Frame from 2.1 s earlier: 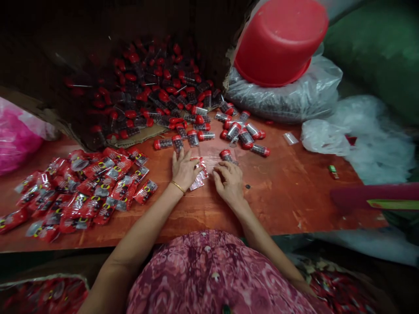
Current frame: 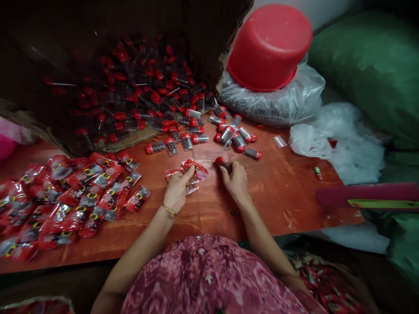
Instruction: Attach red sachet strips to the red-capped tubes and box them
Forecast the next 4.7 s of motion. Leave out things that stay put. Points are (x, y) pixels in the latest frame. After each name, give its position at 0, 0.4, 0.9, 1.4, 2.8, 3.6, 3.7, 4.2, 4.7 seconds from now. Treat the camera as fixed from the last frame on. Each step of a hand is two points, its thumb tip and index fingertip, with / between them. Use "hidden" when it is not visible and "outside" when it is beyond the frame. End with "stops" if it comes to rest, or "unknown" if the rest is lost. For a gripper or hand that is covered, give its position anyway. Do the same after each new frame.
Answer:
red printed sachet: (190, 167) (199, 173) (201, 169) (199, 166) (195, 166) hidden hidden hidden hidden
red-capped tube: (223, 165) (221, 189) (217, 184) (210, 181) (203, 179) hidden hidden hidden hidden
red printed sachet: hidden hidden hidden hidden hidden (186, 175) (186, 175) (186, 175) (192, 168)
red-capped tube: (171, 147) (171, 147) (171, 147) (171, 147) (171, 147) (171, 147) (171, 147) (172, 147) (199, 149)
left hand: (197, 165)/(197, 170) (202, 171)/(200, 174) (210, 174)/(206, 174) (205, 169)/(205, 173) (205, 174)/(212, 178) (58, 165)/(89, 159) (58, 161)/(93, 153) (181, 186)/(173, 170) (195, 180)/(183, 166)
right hand: (221, 165)/(225, 166) (219, 189)/(218, 189) (214, 182)/(212, 181) (209, 181)/(207, 179) (209, 183)/(207, 196) (206, 174)/(203, 187) (206, 172)/(205, 185) (172, 150)/(173, 143) (201, 161)/(202, 156)

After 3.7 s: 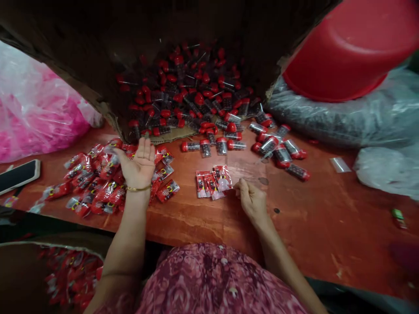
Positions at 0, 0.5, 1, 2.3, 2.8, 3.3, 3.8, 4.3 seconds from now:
red printed sachet: (223, 177) (223, 177) (227, 173) (229, 169) (228, 168) (219, 159) (217, 161) (211, 163)
red-capped tube: (206, 148) (206, 147) (236, 154) stops
left hand: (117, 143)/(141, 141) (211, 188)/(204, 170) (225, 185)/(214, 168) (220, 165)/(219, 157) (227, 166)/(225, 170) (216, 160)/(217, 165) (217, 161)/(216, 165) (210, 157)/(208, 164)
right hand: (240, 180)/(235, 193) (206, 150)/(208, 143) (235, 167)/(236, 162) (227, 162)/(224, 163) (228, 168)/(227, 180) (221, 163)/(218, 167) (223, 160)/(224, 175) (238, 159)/(236, 155)

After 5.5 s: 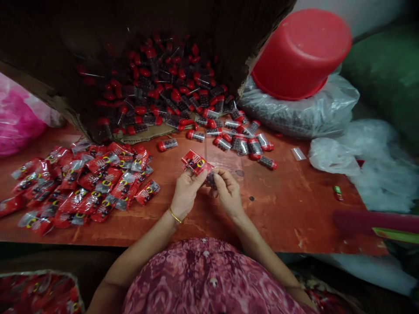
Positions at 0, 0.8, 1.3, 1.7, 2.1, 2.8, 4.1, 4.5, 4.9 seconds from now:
red printed sachet: (197, 164) (192, 160) (183, 159) (186, 161) (188, 162) (192, 164) (201, 164) (198, 169) hidden
red-capped tube: (211, 178) (200, 176) (197, 178) (198, 178) (198, 177) (198, 179) (204, 174) (202, 177) hidden
left hand: (208, 170)/(206, 168) (199, 168)/(207, 168) (185, 154)/(191, 161) (189, 157)/(192, 167) (198, 166)/(199, 170) (205, 170)/(204, 171) (208, 173)/(210, 178) (204, 175)/(209, 182) (71, 160)/(96, 154)
right hand: (215, 175)/(209, 174) (207, 174)/(207, 171) (199, 183)/(200, 175) (201, 182)/(202, 175) (204, 178)/(204, 173) (202, 182)/(202, 173) (208, 177)/(207, 178) (203, 179)/(208, 183) (204, 169)/(199, 180)

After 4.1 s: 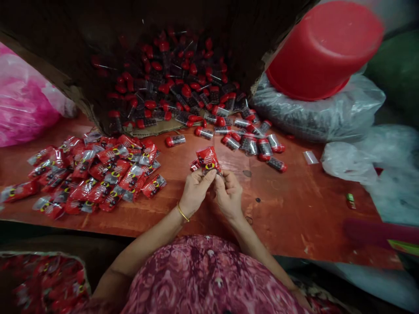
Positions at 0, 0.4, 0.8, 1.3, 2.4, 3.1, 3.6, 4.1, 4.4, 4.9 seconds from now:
red printed sachet: hidden hidden (202, 168) (202, 168) (217, 165) (221, 161) (213, 162) (217, 165) stops
red-capped tube: (175, 140) (175, 140) (175, 140) (183, 142) (238, 161) (238, 161) (238, 164) (230, 184) stops
left hand: (216, 170)/(217, 175) (212, 171)/(216, 179) (82, 148)/(105, 144) (176, 147)/(177, 136) (212, 156)/(214, 157) (220, 164)/(214, 171) (211, 158)/(209, 164) (217, 165)/(214, 173) (216, 164)/(211, 174) (217, 167)/(211, 179)
right hand: (215, 174)/(213, 175) (210, 175)/(215, 180) (211, 165)/(205, 177) (188, 147)/(185, 134) (222, 162)/(215, 165) (222, 165)/(215, 174) (242, 169)/(237, 163) (238, 184)/(229, 181) stops

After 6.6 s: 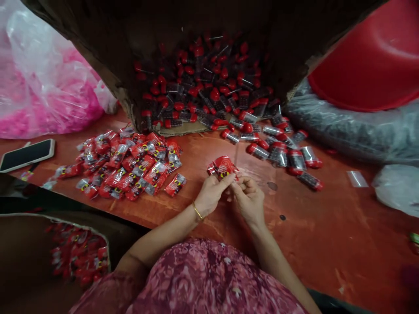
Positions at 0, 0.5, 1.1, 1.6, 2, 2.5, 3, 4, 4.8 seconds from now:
red-capped tube: (258, 152) (255, 148) (257, 169) (266, 171) (266, 171) (262, 172) (252, 193) (241, 180) hidden
left hand: (236, 172)/(239, 176) (154, 139)/(172, 139) (232, 164)/(232, 164) (237, 168)/(233, 161) (240, 171)/(234, 174) (235, 163)/(231, 167) (241, 171)/(235, 176) (246, 169)/(241, 175) (150, 137)/(169, 141)
right hand: (229, 181)/(232, 184) (249, 153)/(252, 145) (253, 174)/(253, 168) (247, 169)/(242, 180) (245, 175)/(236, 182) (265, 179)/(262, 173) (262, 194)/(252, 193) (244, 180)/(237, 179) (290, 157)/(295, 151)

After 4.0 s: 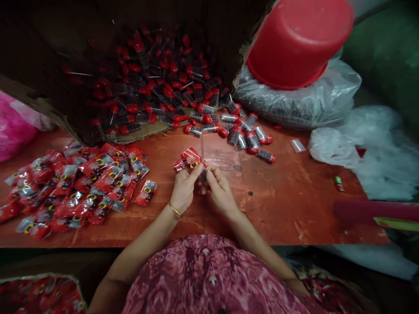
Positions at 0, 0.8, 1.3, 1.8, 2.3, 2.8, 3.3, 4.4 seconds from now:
red printed sachet: hidden (198, 162) (197, 161) (201, 155) (196, 161) (188, 161) (192, 162) (206, 163)
red-capped tube: hidden hidden (212, 150) (212, 150) (212, 150) (221, 155) (232, 172) (214, 179)
red-capped tube: hidden hidden (235, 154) (248, 155) stops
left hand: (205, 163)/(204, 169) (96, 152)/(121, 151) (198, 160)/(200, 160) (200, 160)/(199, 153) (197, 163)/(196, 167) (189, 158)/(187, 165) (194, 161)/(196, 168) (213, 175)/(207, 170)
right hand: (207, 173)/(203, 173) (246, 141)/(250, 134) (233, 162)/(235, 152) (206, 161)/(200, 167) (205, 160)/(201, 173) (217, 159)/(227, 149) (229, 172)/(225, 169) (215, 177)/(212, 178)

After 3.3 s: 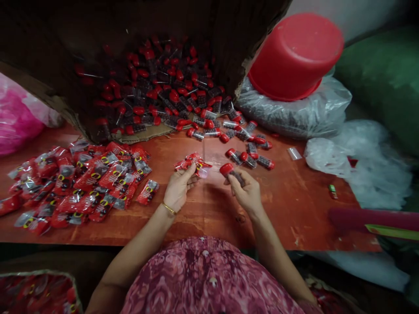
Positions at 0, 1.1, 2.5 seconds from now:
red printed sachet: (196, 163) (209, 165) (150, 156)
red-capped tube: (232, 174) (216, 180) (161, 158)
left hand: (197, 162)/(198, 169) (215, 176)/(209, 172) (158, 154)/(167, 161)
right hand: (229, 174)/(225, 172) (217, 178)/(213, 180) (207, 163)/(209, 166)

